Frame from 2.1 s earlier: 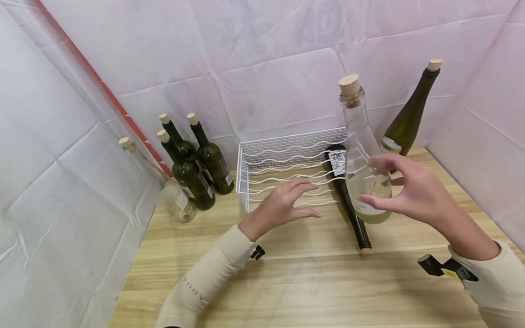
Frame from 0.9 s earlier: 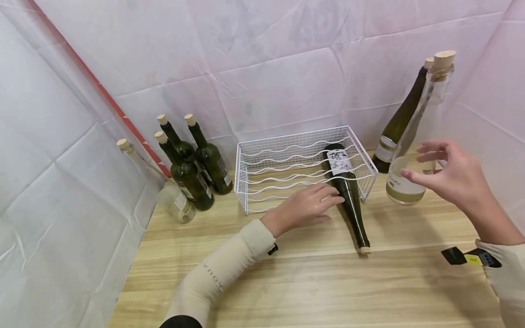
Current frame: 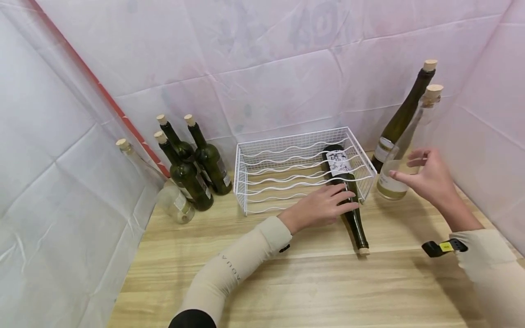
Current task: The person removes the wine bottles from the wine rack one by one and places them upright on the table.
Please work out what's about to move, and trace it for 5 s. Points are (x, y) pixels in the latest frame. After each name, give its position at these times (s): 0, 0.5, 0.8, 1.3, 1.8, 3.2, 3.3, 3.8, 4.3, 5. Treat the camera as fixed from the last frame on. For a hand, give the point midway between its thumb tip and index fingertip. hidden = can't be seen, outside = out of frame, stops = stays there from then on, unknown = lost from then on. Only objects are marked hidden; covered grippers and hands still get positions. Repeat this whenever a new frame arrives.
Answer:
dark green wine bottle with black-and-white patterned label: (346, 190) (346, 190) (346, 190) (346, 191) (346, 192) (347, 191) (347, 191) (348, 194) (345, 195) (337, 197)
left hand: (359, 211) (365, 209) (365, 209) (366, 204) (369, 205) (370, 208) (370, 208) (370, 212) (363, 215) (352, 212)

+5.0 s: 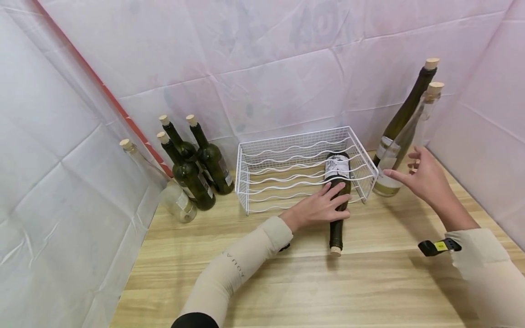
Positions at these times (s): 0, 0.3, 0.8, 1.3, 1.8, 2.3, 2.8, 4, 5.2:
dark green wine bottle with black-and-white patterned label: (338, 196) (337, 198) (336, 202) (333, 205) (328, 209) (325, 208) (319, 204) (306, 189) (299, 182)
left hand: (354, 211) (351, 212) (350, 218) (347, 219) (342, 221) (336, 219) (331, 215) (316, 186) (316, 179)
right hand: (414, 157) (415, 156) (421, 151) (422, 152) (412, 154) (402, 156) (383, 166) (338, 191) (321, 195)

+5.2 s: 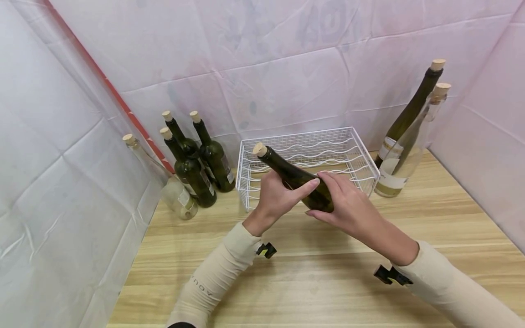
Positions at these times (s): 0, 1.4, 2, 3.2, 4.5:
dark green wine bottle with black-and-white patterned label: (301, 182) (319, 195) (338, 185) (399, 165) (464, 146)
left hand: (319, 180) (321, 191) (298, 171) (252, 159) (245, 165)
right hand: (323, 195) (328, 202) (349, 196) (410, 180) (467, 161)

